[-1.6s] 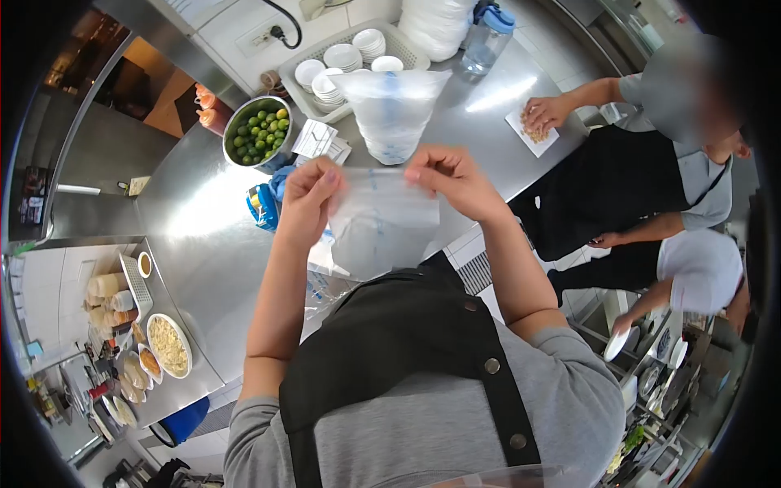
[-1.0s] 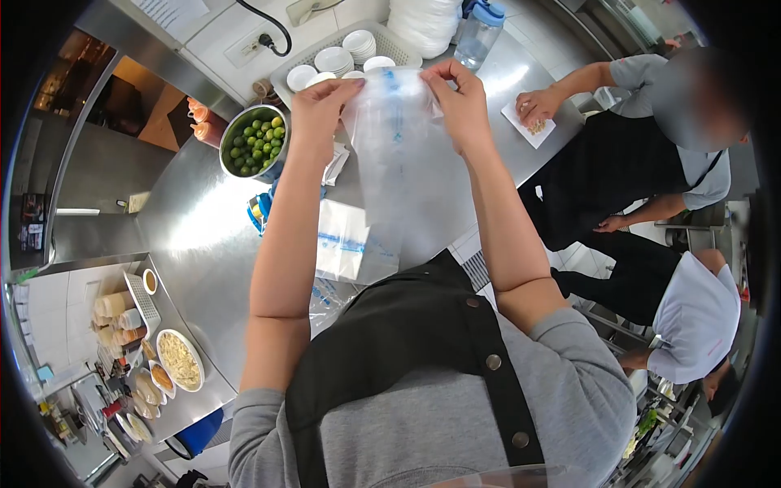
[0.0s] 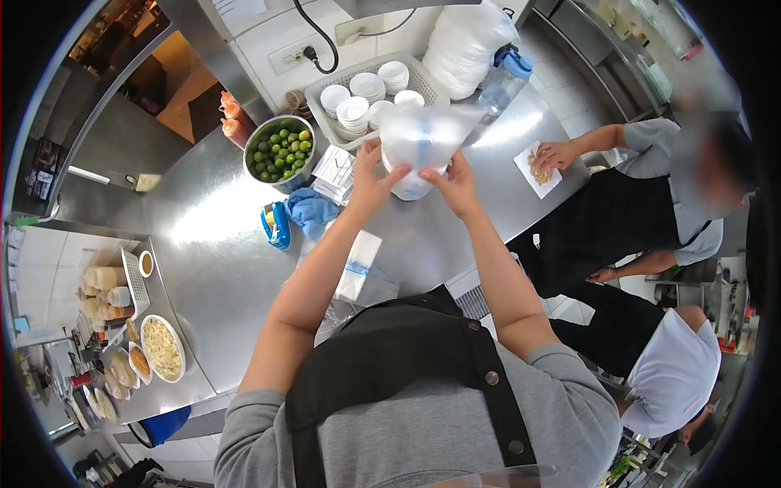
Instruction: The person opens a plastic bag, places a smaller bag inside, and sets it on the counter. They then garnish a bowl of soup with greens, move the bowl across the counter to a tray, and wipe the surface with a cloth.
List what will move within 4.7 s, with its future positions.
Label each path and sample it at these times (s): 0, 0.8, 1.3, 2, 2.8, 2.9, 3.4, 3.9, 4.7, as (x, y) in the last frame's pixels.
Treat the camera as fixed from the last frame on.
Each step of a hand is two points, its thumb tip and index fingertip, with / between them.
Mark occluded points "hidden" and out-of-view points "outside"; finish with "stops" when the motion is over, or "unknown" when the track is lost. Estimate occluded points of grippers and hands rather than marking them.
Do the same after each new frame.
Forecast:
clear plastic bag with blue print: hidden hidden (343, 262) (343, 261) (372, 276) (379, 276) (386, 271) (417, 262) (421, 140)
left hand: (410, 173)/(397, 142) (378, 190)/(363, 166) (322, 226)/(311, 215) (314, 244)/(307, 247) (362, 266)/(348, 245) (365, 268)/(356, 244) (380, 271)/(374, 237) (374, 218)/(379, 224) (386, 133)/(390, 139)
right hand: (420, 175)/(437, 137) (422, 183)/(446, 144) (370, 259)/(370, 233) (385, 264)/(393, 248) (375, 247)/(379, 240) (375, 243)/(381, 238) (383, 250)/(393, 244) (440, 221)/(449, 214) (442, 140)/(435, 135)

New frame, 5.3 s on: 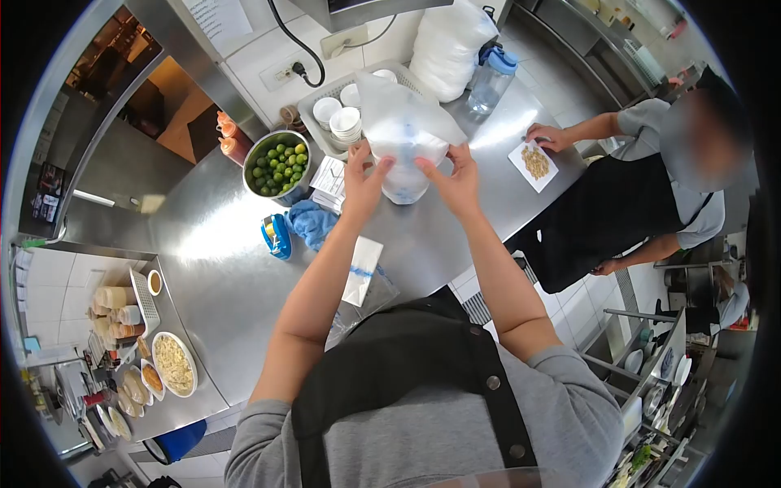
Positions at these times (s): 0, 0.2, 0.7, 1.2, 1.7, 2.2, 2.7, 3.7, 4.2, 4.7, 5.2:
clear plastic bag with blue print: (405, 129) (404, 133) (408, 140) stops
left hand: (394, 160)/(381, 138) (385, 166)/(377, 143) (386, 164)/(382, 145) (385, 163)/(372, 149) (311, 228)/(301, 219) (345, 271)/(336, 260) (351, 266)/(328, 237) (348, 255)/(344, 252) (348, 257)/(339, 261) (340, 274)/(330, 265) (359, 246)/(351, 230)
right hand: (415, 166)/(434, 133) (416, 170)/(435, 130) (413, 168)/(430, 131) (413, 174)/(430, 145) (398, 286)/(390, 259) (396, 273)/(388, 250) (379, 267)/(372, 242) (364, 241)/(365, 236) (359, 245)/(357, 232) (369, 234)/(367, 232) (360, 234)/(359, 232)

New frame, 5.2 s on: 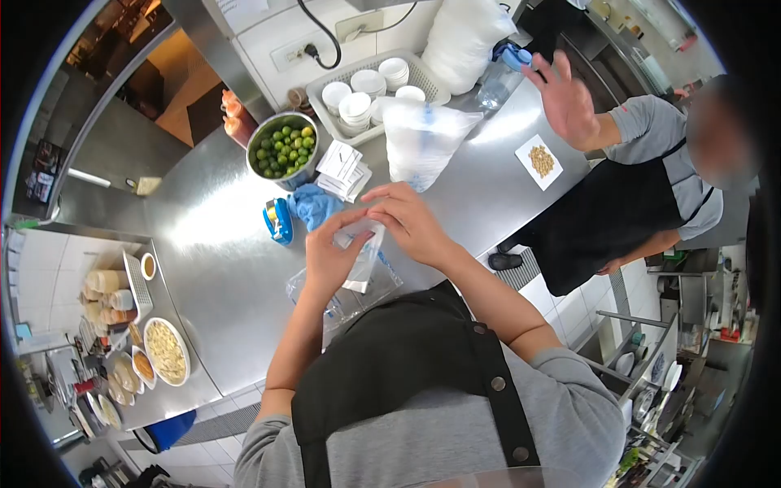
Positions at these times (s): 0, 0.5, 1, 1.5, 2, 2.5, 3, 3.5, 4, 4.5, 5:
clear plastic bag with blue print: (362, 246) (405, 206) (420, 200) (458, 259) (427, 265) (428, 175) (433, 136) (427, 119) (431, 111) (427, 126) (424, 129)
clear plastic bag with blue print: hidden hidden hidden hidden hidden hidden (417, 206) (389, 219) stops
left hand: (371, 232)/(363, 215) (334, 234)/(332, 233) (307, 213)/(290, 195) (435, 239)/(438, 226) (392, 216)/(382, 222) (401, 111)/(404, 109) (400, 125)/(407, 126) (407, 137)/(392, 112) (398, 140)/(386, 118) (406, 154)/(394, 129) (414, 143)/(405, 125)
right hand: (373, 220)/(372, 218) (472, 138)/(472, 136) (484, 166)/(477, 169) (508, 207)/(501, 215) (447, 193)/(442, 187) (473, 115)/(470, 117) (450, 131)/(448, 130) (458, 137)/(460, 116) (443, 145)/(449, 124) (438, 160)/(445, 130) (431, 147)/(440, 127)

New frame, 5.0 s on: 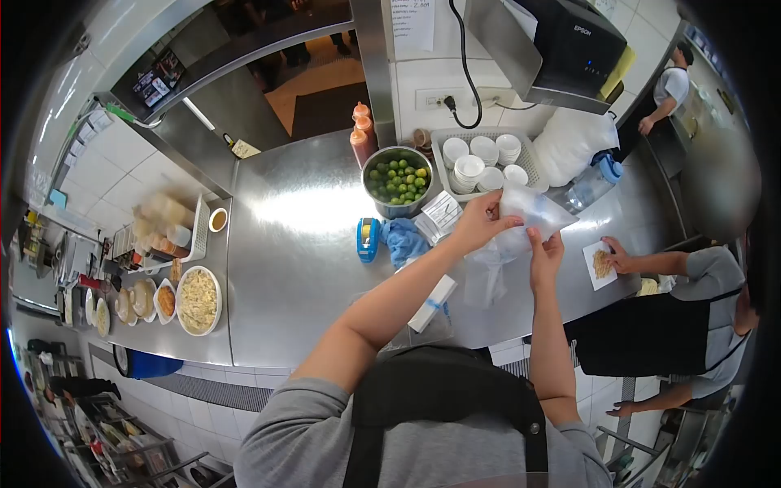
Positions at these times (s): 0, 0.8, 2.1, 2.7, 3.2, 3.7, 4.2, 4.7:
clear plastic bag with blue print: (486, 278) (432, 315) (443, 278) (448, 284) (444, 297) (477, 312) (503, 292) (526, 261)
left hand: (521, 222)/(517, 204) (413, 298)/(416, 279) (423, 269)/(421, 259) (429, 266)/(423, 273) (438, 258)/(442, 258) (466, 274)/(461, 280) (510, 235)/(510, 239) (524, 191)/(521, 194)
right hand: (528, 229)/(539, 214) (422, 256)/(426, 230) (455, 280)/(461, 273) (458, 272)/(461, 265) (456, 277)/(465, 277) (488, 310)/(499, 306) (545, 260)/(547, 262) (562, 210)/(560, 212)

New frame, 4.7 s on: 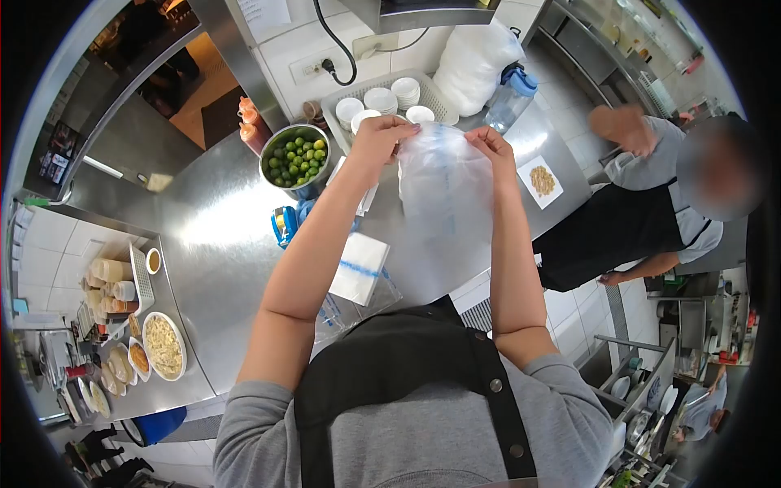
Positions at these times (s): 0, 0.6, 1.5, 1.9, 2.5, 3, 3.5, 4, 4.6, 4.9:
clear plastic bag with blue print: (442, 201) (450, 164) (440, 147) (439, 148) stops
clear plastic bag with blue print: hidden hidden hidden hidden (356, 268) (346, 268) (350, 258) (350, 264) (366, 283) (359, 267)
left hand: (416, 129)/(415, 132) (411, 162)/(407, 131) (416, 174)/(410, 152) (417, 150)/(414, 132) (354, 221)/(348, 206) (324, 228)/(319, 215) (350, 262)/(345, 264) (349, 253)/(333, 259) (324, 224)/(324, 232) (356, 221)/(362, 225)
right hand: (469, 136)/(467, 138) (466, 166)/(472, 142) (433, 181)/(448, 152) (441, 157)/(449, 147) (427, 225)/(446, 204) (367, 264)/(362, 256) (376, 264)/(377, 256) (364, 261)/(356, 227) (423, 242)/(416, 227) (372, 266)/(370, 242)

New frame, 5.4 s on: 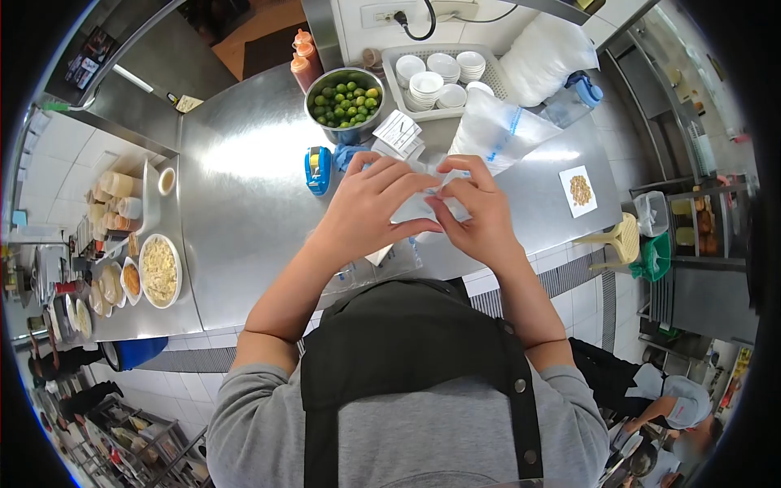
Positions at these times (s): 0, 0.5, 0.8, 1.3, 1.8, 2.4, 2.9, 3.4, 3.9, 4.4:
clear plastic bag with blue print: (415, 213) (479, 233) (512, 171) (500, 156) (503, 145) (512, 137) (510, 127) stops
clear plastic bag with blue print: hidden hidden hidden hidden hidden (481, 194) (481, 194) (481, 194) (467, 218) (438, 205)
left hand: (432, 221)/(431, 191) (452, 198)/(450, 190) (494, 113)/(493, 108) (477, 104)/(483, 110) (474, 136)/(480, 108) (479, 134)/(473, 98) (482, 129)/(473, 97) (487, 135)/(475, 103) (380, 165)/(361, 144) (439, 208)/(440, 190)
right hand: (432, 202)/(446, 201) (513, 205)/(519, 207) (552, 136)/(550, 140) (529, 124)/(525, 123) (528, 160)/(529, 138) (522, 145)/(526, 133) (510, 145)/(523, 130) (507, 141)/(522, 126) (501, 202)/(502, 188) (468, 192)/(464, 162)

